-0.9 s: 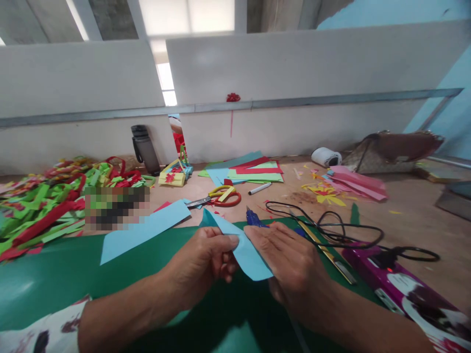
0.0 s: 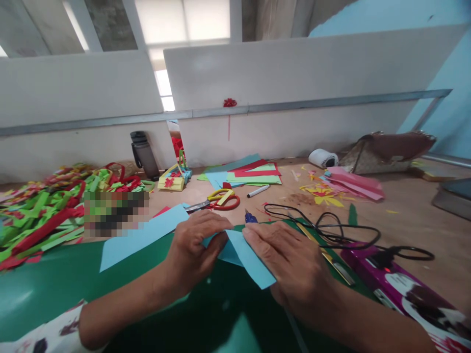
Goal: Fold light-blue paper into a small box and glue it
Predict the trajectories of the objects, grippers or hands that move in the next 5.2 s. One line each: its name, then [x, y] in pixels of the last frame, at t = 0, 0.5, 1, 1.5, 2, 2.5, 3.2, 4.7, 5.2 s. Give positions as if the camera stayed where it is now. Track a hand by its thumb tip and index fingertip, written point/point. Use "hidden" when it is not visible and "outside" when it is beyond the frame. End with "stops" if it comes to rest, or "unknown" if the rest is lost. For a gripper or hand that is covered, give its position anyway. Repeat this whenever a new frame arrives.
light-blue folded paper box: [243, 253] [243, 257] [246, 258] [244, 259] [245, 259] [243, 268] [245, 269] [246, 275] [245, 276]
left hand: [227, 232]/[240, 233] [233, 243]/[250, 243] [242, 249]/[264, 249] [239, 251]/[251, 245] [238, 249]/[253, 246] [233, 244]/[252, 252] [236, 245]/[249, 256] [240, 249]/[246, 276] [239, 245]/[247, 270]
right hand: [269, 254]/[244, 235] [272, 262]/[247, 257] [276, 260]/[251, 256] [271, 261]/[250, 260] [271, 258]/[253, 261] [271, 256]/[253, 258] [273, 269]/[252, 265] [266, 254]/[250, 262] [266, 258]/[251, 262]

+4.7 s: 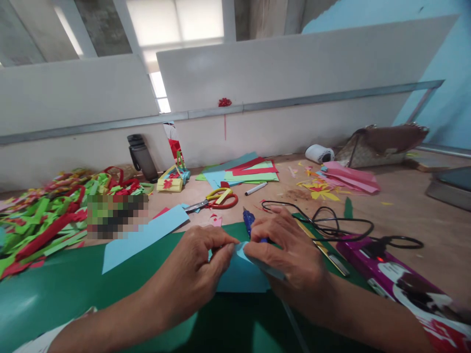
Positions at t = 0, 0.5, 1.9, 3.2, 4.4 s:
light-blue folded paper box: [241, 269] [241, 270] [246, 269] [243, 267] [254, 265]
left hand: [236, 244]/[242, 269] [234, 241]/[243, 264] [234, 250]/[244, 260] [228, 232]/[244, 240] [240, 248]/[251, 259]
right hand: [261, 248]/[246, 256] [261, 252]/[247, 256] [261, 255]/[246, 251] [252, 237]/[248, 246] [276, 257]/[254, 242]

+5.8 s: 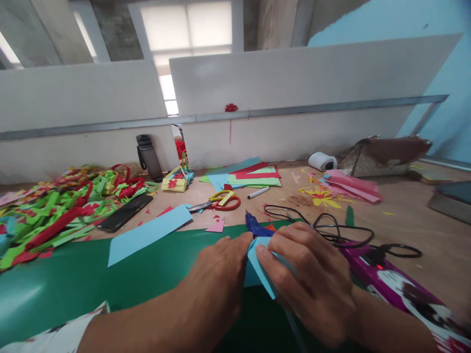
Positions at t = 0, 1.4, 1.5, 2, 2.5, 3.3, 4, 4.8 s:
light-blue folded paper box: [255, 265] [256, 268] [257, 268] [255, 265] [261, 269] [245, 270] stops
left hand: [243, 271]/[268, 250] [257, 263]/[283, 254] [257, 261]/[279, 251] [232, 264]/[263, 247] [235, 260]/[268, 251] [236, 245]/[245, 252] [235, 235]/[236, 229] [239, 246]/[245, 257]
right hand: [274, 271]/[256, 256] [272, 269]/[251, 253] [272, 265]/[251, 252] [271, 266]/[260, 252] [258, 243]/[258, 246] [246, 244]/[247, 252] [250, 239]/[256, 253] [248, 246]/[244, 256]

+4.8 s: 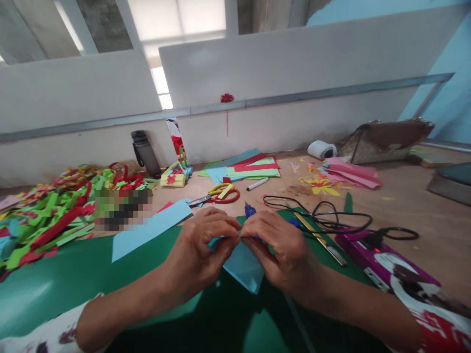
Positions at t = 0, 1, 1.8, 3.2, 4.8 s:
light-blue folded paper box: [243, 262] [236, 248] [233, 240] [218, 231] [222, 238]
left hand: [238, 236]/[243, 247] [208, 202]/[211, 217] [224, 230]/[225, 238] [211, 214]/[213, 228] [218, 221]/[219, 234]
right hand: [246, 236]/[243, 246] [255, 224]/[254, 235] [264, 200]/[260, 197] unknown

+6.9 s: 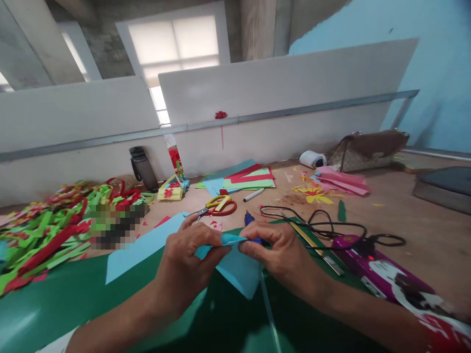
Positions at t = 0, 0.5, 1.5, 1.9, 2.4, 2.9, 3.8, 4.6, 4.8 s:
light-blue folded paper box: [238, 264] [241, 276] [242, 276] [242, 278] [242, 278] [241, 274] [229, 284] [219, 295] [220, 294]
left hand: [228, 243]/[220, 252] [231, 247]/[231, 253] [234, 250]/[235, 255] [230, 254]/[236, 265] [229, 254]/[238, 266] [230, 250]/[239, 244] [202, 252]/[208, 259] [201, 250]/[198, 263] [202, 249]/[199, 263]
right hand: [238, 245]/[237, 253] [238, 248]/[240, 256] [240, 251]/[243, 260] [239, 253]/[242, 263] [239, 253]/[242, 263] [242, 246]/[246, 259] [239, 236]/[244, 242] [231, 239]/[235, 255] [231, 242]/[235, 256]

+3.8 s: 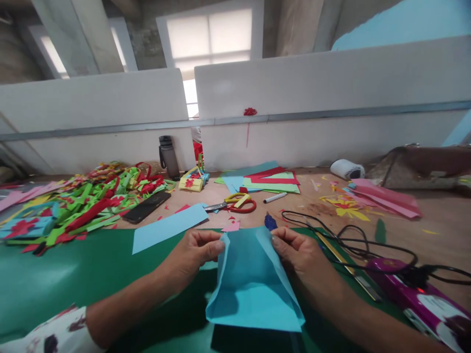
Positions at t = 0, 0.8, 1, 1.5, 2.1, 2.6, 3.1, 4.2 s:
light-blue folded paper box: [252, 281] [240, 289] [242, 289] [243, 293] [250, 294] [251, 292] [230, 276] [241, 283]
blue hot glue gun: [272, 225] [272, 225] [272, 225] [272, 225] [272, 225] [272, 225] [279, 239] [274, 245]
left hand: [227, 244]/[231, 252] [224, 242]/[218, 254] [225, 242]/[220, 255] [224, 244]/[221, 257] [229, 249]/[222, 258] [230, 249]/[223, 256] [219, 238]/[213, 247] [213, 256]/[216, 248]
right hand: [266, 235]/[268, 243] [258, 238]/[258, 254] [258, 240]/[258, 255] [258, 242]/[261, 256] [257, 241]/[265, 257] [257, 244]/[262, 258] [295, 245]/[284, 229] [279, 267]/[264, 253]

